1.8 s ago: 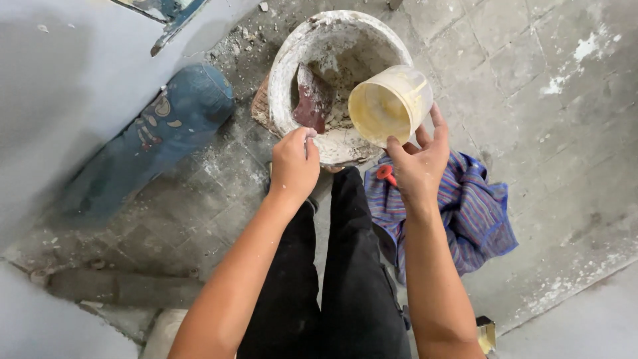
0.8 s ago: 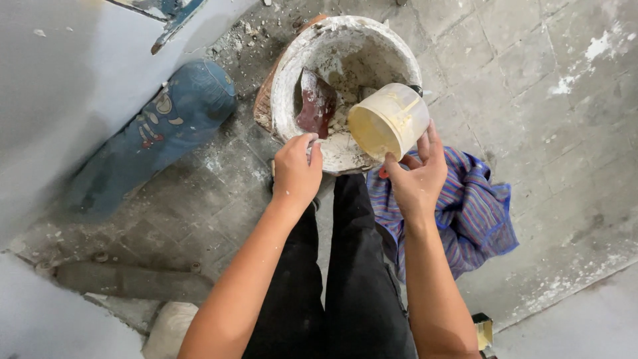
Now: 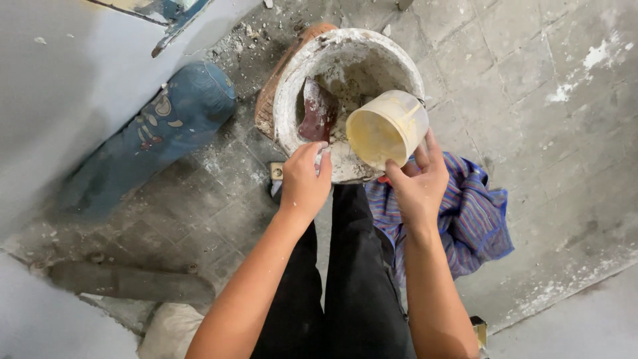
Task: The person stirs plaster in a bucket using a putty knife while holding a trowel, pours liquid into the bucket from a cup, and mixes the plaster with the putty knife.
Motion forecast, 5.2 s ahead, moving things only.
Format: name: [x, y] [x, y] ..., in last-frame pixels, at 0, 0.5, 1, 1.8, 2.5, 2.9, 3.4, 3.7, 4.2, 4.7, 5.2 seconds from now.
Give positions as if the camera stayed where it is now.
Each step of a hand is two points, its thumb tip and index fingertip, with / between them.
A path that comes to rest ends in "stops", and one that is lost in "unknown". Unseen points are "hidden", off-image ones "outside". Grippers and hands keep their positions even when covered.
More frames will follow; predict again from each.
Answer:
translucent yellowish plastic cup: [387, 130] [372, 104] [369, 58] [374, 19] outside outside hidden hidden hidden hidden hidden
putty knife with black and yellow handle: hidden hidden hidden [376, 183] [376, 183] [376, 183] [376, 183] [376, 183] [376, 183] [376, 183] [377, 138]
left hand: [327, 153]/[325, 144] [342, 126]/[333, 118] [338, 87]/[329, 86] [341, 57]/[329, 61] outside/[309, 4] outside outside outside [263, 81]/[267, 74] [309, 173]/[304, 157] [303, 172]/[294, 155]
right hand: [389, 161]/[425, 127] [382, 134]/[387, 112] [376, 100]/[384, 81] [379, 66]/[382, 49] outside outside outside outside [404, 100]/[402, 91] [358, 165]/[352, 144] [367, 150]/[370, 130]

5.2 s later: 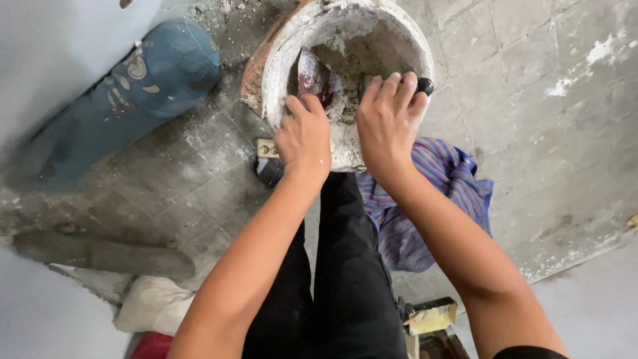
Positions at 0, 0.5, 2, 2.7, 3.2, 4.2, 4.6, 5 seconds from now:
wide maroon scraper trowel: [313, 76] [324, 77] [307, 62] [307, 59] [306, 52] [311, 65] [311, 63] [303, 60]
putty knife with black and yellow handle: [389, 88] [369, 100] [339, 130] [370, 79] [367, 71] [358, 109] [374, 83] [354, 92]
left hand: [308, 121]/[300, 100] [309, 118]/[309, 112] [301, 99]/[296, 102] [297, 94]/[295, 97] [296, 90]/[294, 93] [301, 99]/[298, 104] [301, 97]/[297, 102] [296, 97]/[292, 102]
right hand: [380, 98]/[386, 76] [383, 105]/[393, 97] [355, 150]/[354, 140] [377, 106]/[378, 92] [377, 106]/[376, 82] [370, 126]/[372, 124] [386, 119]/[381, 98] [369, 119]/[362, 97]

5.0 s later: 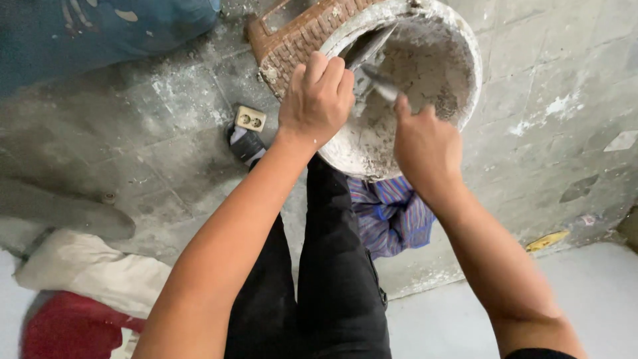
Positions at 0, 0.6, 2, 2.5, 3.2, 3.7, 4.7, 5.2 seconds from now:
white plaster-crusted bucket: [396, 88] [398, 86] [386, 110] [390, 118] [388, 107] [388, 104] [384, 88] [393, 90]
wide maroon scraper trowel: [370, 46] [374, 44] [375, 69] [373, 66] [359, 59] [354, 58] [357, 40] [357, 47]
putty knife with black and yellow handle: [387, 91] [394, 84] [417, 95] [395, 95] [363, 97] [348, 110] [354, 127] [337, 117]
left hand: [347, 83]/[342, 87] [348, 81]/[344, 83] [356, 93]/[348, 98] [345, 86]/[339, 86] [321, 75]/[317, 69] [316, 68]/[311, 65] [317, 58]/[310, 52] [316, 61]/[311, 57]
right hand: [403, 124]/[400, 100] [402, 119]/[407, 90] [427, 115]/[432, 117] [406, 133]/[408, 100] [373, 139]/[367, 108] [371, 147]/[362, 123] [367, 156]/[362, 136] [349, 145]/[343, 134]

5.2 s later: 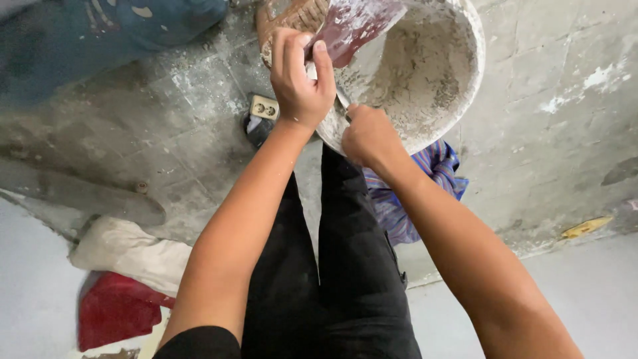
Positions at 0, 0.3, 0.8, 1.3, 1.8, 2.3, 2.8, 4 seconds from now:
white plaster-crusted bucket: [395, 68] [392, 86] [379, 86] [392, 83] [388, 85] [397, 84] [394, 85] [394, 96]
wide maroon scraper trowel: [358, 26] [354, 33] [349, 35] [353, 47] [351, 39] [353, 41] [330, 50] [325, 55]
putty knife with black and yellow handle: [344, 101] [349, 91] [353, 123] [338, 99] [369, 91] [371, 110] [358, 106] [343, 110]
left hand: [318, 42]/[312, 38] [316, 49]/[309, 47] [315, 55]/[308, 53] [319, 61]/[313, 60] [313, 58]/[307, 56] [316, 63]/[311, 65] [304, 68]/[299, 71] [293, 77]/[289, 78]
right hand: [356, 128]/[351, 117] [354, 110]/[355, 110] [366, 134]/[377, 132] [337, 125]/[343, 127] [374, 108]/[379, 112] [374, 117]/[378, 116] [351, 124]/[364, 117] [336, 126]/[342, 123]

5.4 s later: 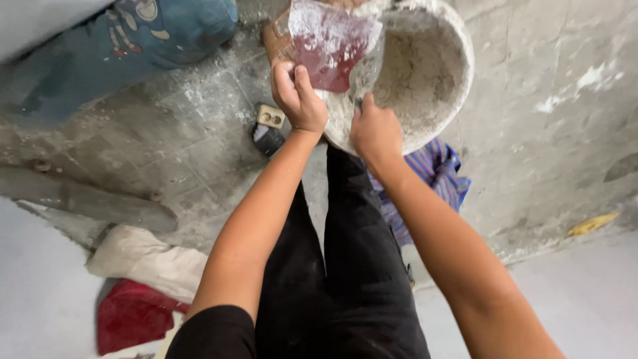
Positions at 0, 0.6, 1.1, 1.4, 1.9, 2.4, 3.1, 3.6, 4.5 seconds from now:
putty knife with black and yellow handle: [360, 92] [368, 88] [377, 97] [381, 85] [371, 95] [378, 94] [392, 87] [399, 73] [367, 95]
right hand: [357, 112]/[366, 103] [372, 87]/[372, 107] [389, 96]/[384, 104] [391, 90]/[386, 106] [382, 95]/[392, 112] [385, 106]/[397, 106] [411, 104]/[411, 101] [408, 102]/[409, 95] [385, 119]/[386, 121]

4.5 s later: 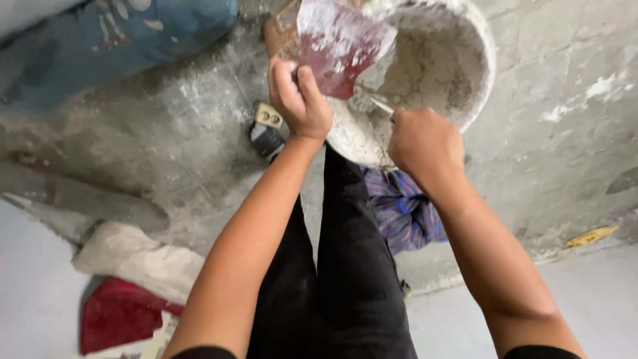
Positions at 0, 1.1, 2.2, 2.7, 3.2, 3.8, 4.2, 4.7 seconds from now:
putty knife with black and yellow handle: [381, 105] [386, 104] [383, 83] [380, 99] [387, 100] [391, 76] [377, 112] [374, 104]
left hand: [305, 66]/[301, 71] [304, 57]/[299, 62] [300, 60]/[296, 68] [298, 60]/[293, 68] [296, 59]/[292, 70] [299, 58]/[294, 65] [299, 52]/[296, 60] [304, 51]/[300, 59]
right hand: [399, 131]/[400, 133] [404, 115]/[407, 116] [387, 98]/[395, 94] [392, 115]/[395, 109] [401, 116]/[402, 102] [402, 109]/[398, 86] [400, 138]/[393, 122] [399, 131]/[395, 119]

